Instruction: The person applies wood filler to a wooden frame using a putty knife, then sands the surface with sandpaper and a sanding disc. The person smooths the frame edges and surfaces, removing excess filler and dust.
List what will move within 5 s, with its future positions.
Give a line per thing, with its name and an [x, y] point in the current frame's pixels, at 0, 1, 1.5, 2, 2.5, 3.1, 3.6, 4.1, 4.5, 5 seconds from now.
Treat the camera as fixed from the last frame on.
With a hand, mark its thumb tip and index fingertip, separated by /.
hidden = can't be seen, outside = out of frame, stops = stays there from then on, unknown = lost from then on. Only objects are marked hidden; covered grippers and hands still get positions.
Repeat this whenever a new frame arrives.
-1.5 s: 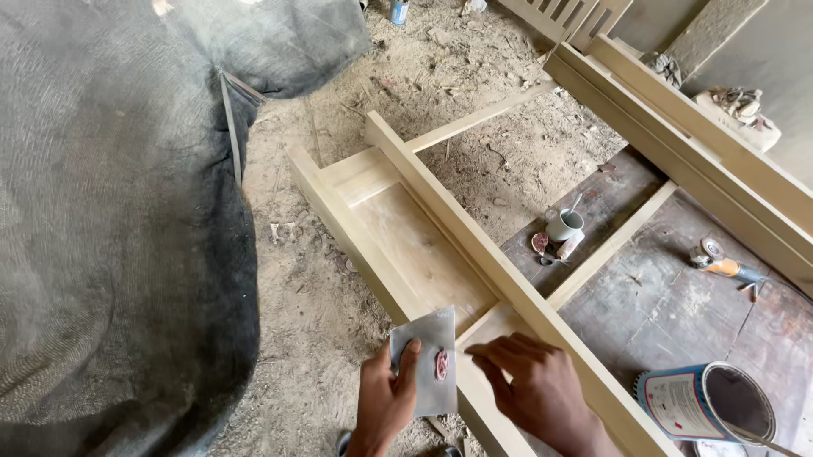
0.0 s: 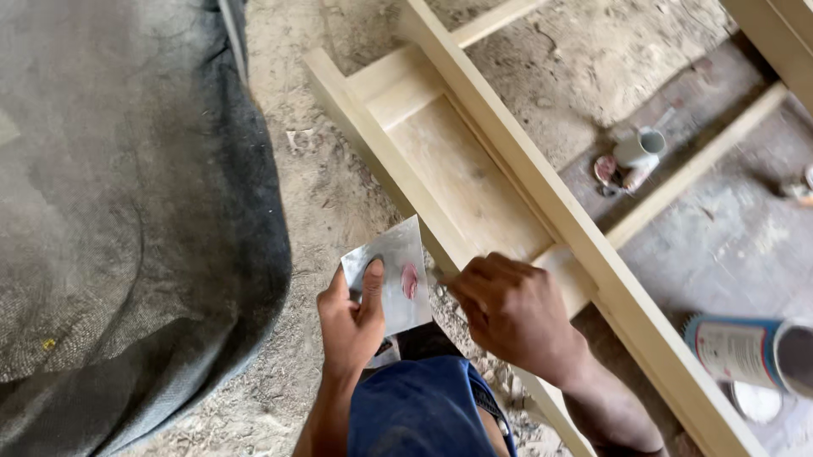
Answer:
large metal putty plate: [390, 277] outside outside outside outside outside outside outside outside outside
small metal putty scraper: [448, 282] outside outside outside outside outside outside outside outside outside
left hand: [378, 272]/[376, 264] outside outside outside outside outside outside outside outside outside
right hand: [450, 287]/[442, 281] outside outside outside outside outside outside outside outside outside

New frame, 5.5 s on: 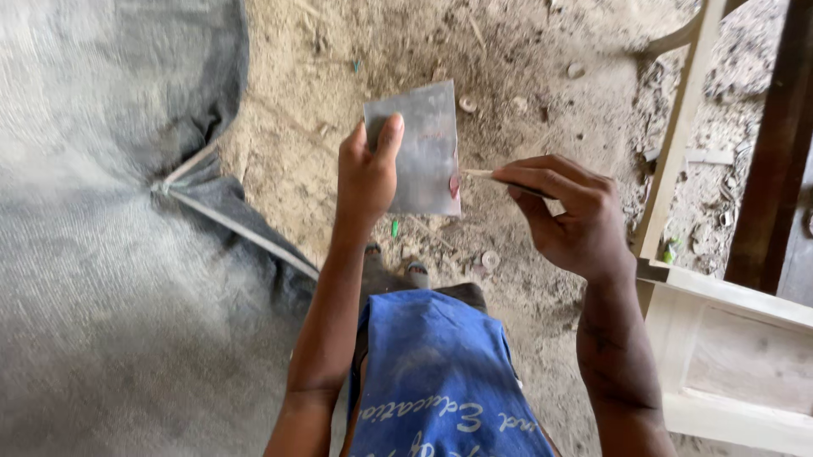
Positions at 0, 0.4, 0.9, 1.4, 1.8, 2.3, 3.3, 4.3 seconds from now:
large metal putty plate: [415, 150] [427, 164] [451, 166] [463, 181] [494, 170] outside outside outside
small metal putty scraper: [508, 182] [526, 179] [522, 210] [562, 225] [554, 183] [693, 100] outside outside
left hand: [398, 122]/[400, 144] [409, 138]/[416, 139] [425, 145]/[437, 137] [447, 156]/[451, 170] [487, 146]/[481, 155] outside outside outside
right hand: [512, 185]/[503, 174] [520, 181]/[517, 171] [518, 225]/[514, 214] [560, 227]/[564, 219] [556, 194]/[546, 183] [701, 104]/[695, 94] outside outside

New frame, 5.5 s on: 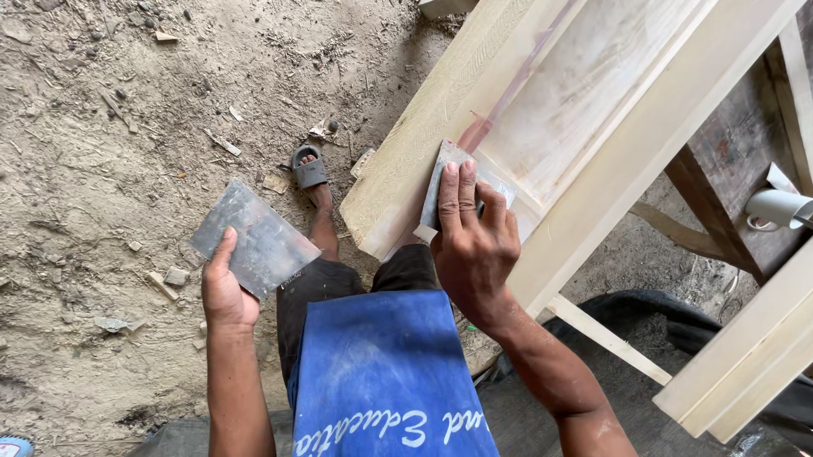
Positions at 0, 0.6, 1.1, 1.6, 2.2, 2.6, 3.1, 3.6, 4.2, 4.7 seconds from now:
large metal putty plate: [255, 240] [236, 252] [342, 290] [385, 335] [305, 293] [274, 272] [302, 259] [319, 249] [371, 276] [383, 279]
small metal putty scraper: [457, 193] [447, 259] [468, 380] [490, 321] [493, 128] [440, 198] [538, 103] [544, 253] [504, 288] [501, 301]
left hand: [230, 232]/[235, 214] [206, 246]/[217, 223] [301, 294]/[328, 268] [346, 323]/[356, 357] [265, 297]/[286, 281] [236, 274]/[259, 246] [264, 258]/[287, 232] [289, 244]/[314, 229] [328, 273]/[352, 280] [383, 278]/[390, 281]
right hand: [457, 212]/[452, 164] [459, 279]/[452, 254] [475, 388]/[473, 365] [491, 323]/[492, 307] [501, 131]/[500, 127] [451, 209]/[454, 206] [556, 112]/[544, 99] [522, 237]/[507, 229] [513, 284]/[496, 275] [480, 312]/[479, 302]

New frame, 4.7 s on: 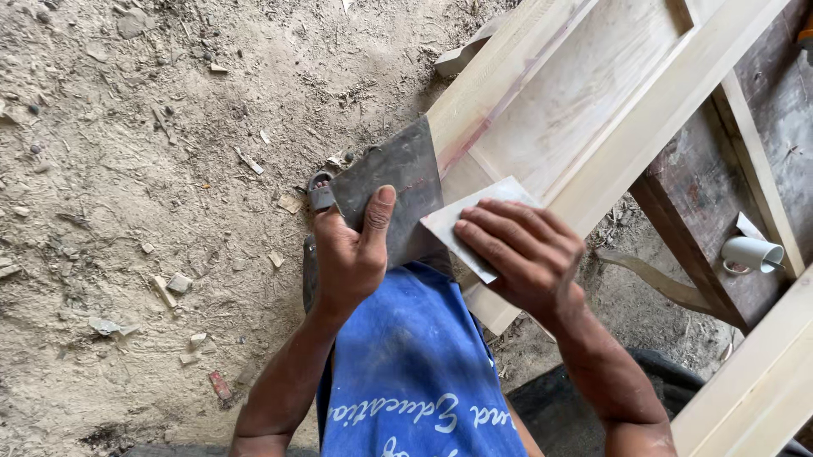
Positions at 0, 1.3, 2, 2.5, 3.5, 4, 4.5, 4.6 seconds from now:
large metal putty plate: [387, 197] [293, 150] [292, 160] [282, 166] [320, 193] [356, 215] [342, 253] [348, 259]
small metal putty scraper: [476, 225] [485, 120] [467, 140] [449, 169] [487, 237] [461, 303] [424, 280] [442, 270]
left hand: [388, 191]/[392, 203] [264, 140]/[283, 141] [266, 150]/[282, 147] [256, 157]/[272, 151] [297, 187]/[312, 179] [325, 208]/[342, 189] [314, 246]/[331, 228] [317, 251]/[327, 258]
right hand: [460, 235]/[460, 224] [494, 141]/[495, 110] [473, 160]/[475, 128] [450, 180]/[452, 148] [490, 244]/[475, 239] [445, 330]/[447, 302] [421, 297]/[415, 276] [429, 284]/[423, 267]

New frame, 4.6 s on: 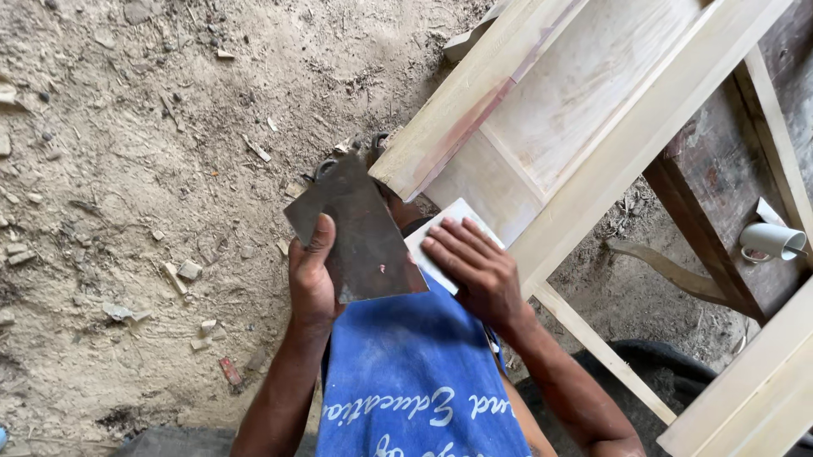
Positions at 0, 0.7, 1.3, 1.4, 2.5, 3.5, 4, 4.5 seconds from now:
large metal putty plate: [356, 232] [368, 205] [303, 155] [305, 154] [326, 136] [326, 142] [314, 150] [306, 149]
small metal putty scraper: [451, 244] [435, 254] [556, 173] [556, 170] [553, 73] [517, 111] [500, 122] [481, 141]
left hand: [323, 223]/[334, 231] [357, 195]/[361, 238] [278, 141]/[283, 132] [282, 141]/[285, 131] [307, 127]/[306, 120] [306, 133]/[307, 127] [292, 140]/[296, 135] [284, 139]/[292, 134]
right hand: [438, 258]/[432, 240] [432, 270]/[419, 252] [558, 179]/[560, 164] [559, 176]/[561, 159] [557, 79]/[558, 67] [520, 132]/[517, 99] [502, 143]/[500, 111] [483, 160]/[482, 128]

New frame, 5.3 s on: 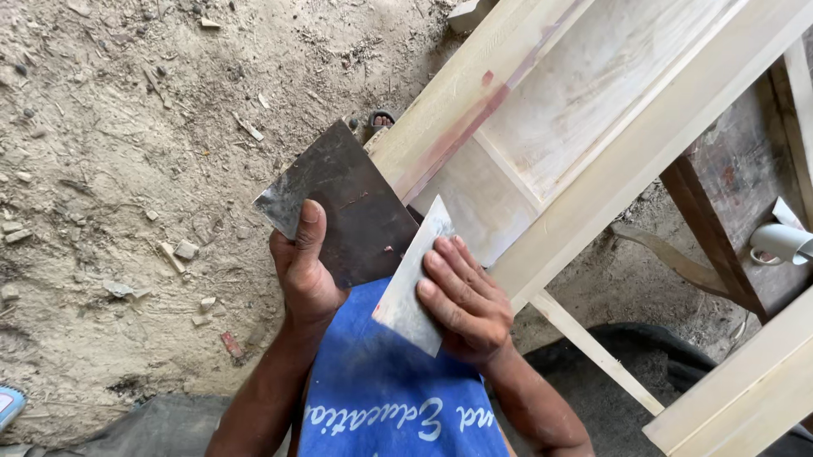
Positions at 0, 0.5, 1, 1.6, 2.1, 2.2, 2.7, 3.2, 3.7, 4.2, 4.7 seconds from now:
large metal putty plate: [340, 206] [284, 201] [269, 204] [331, 208] [337, 206] [336, 201] [253, 159] [295, 161] [294, 149] [304, 146] [313, 137]
small metal putty scraper: [419, 279] [510, 182] [483, 93] [431, 287] [457, 253] [449, 257] outside outside outside outside outside
left hand: [309, 208]/[329, 188] [237, 194]/[269, 189] [227, 199]/[262, 175] [294, 207]/[312, 185] [319, 222]/[331, 232] [314, 211]/[324, 240] [209, 148]/[225, 134] [253, 153]/[264, 135] [260, 140]/[267, 121] [273, 135]/[277, 116] [279, 123]/[286, 103]
right hand: [425, 293]/[419, 273] [516, 187]/[511, 167] [496, 89]/[488, 86] [427, 322]/[427, 302] [442, 277]/[431, 261] [430, 284]/[419, 262] outside outside outside outside outside

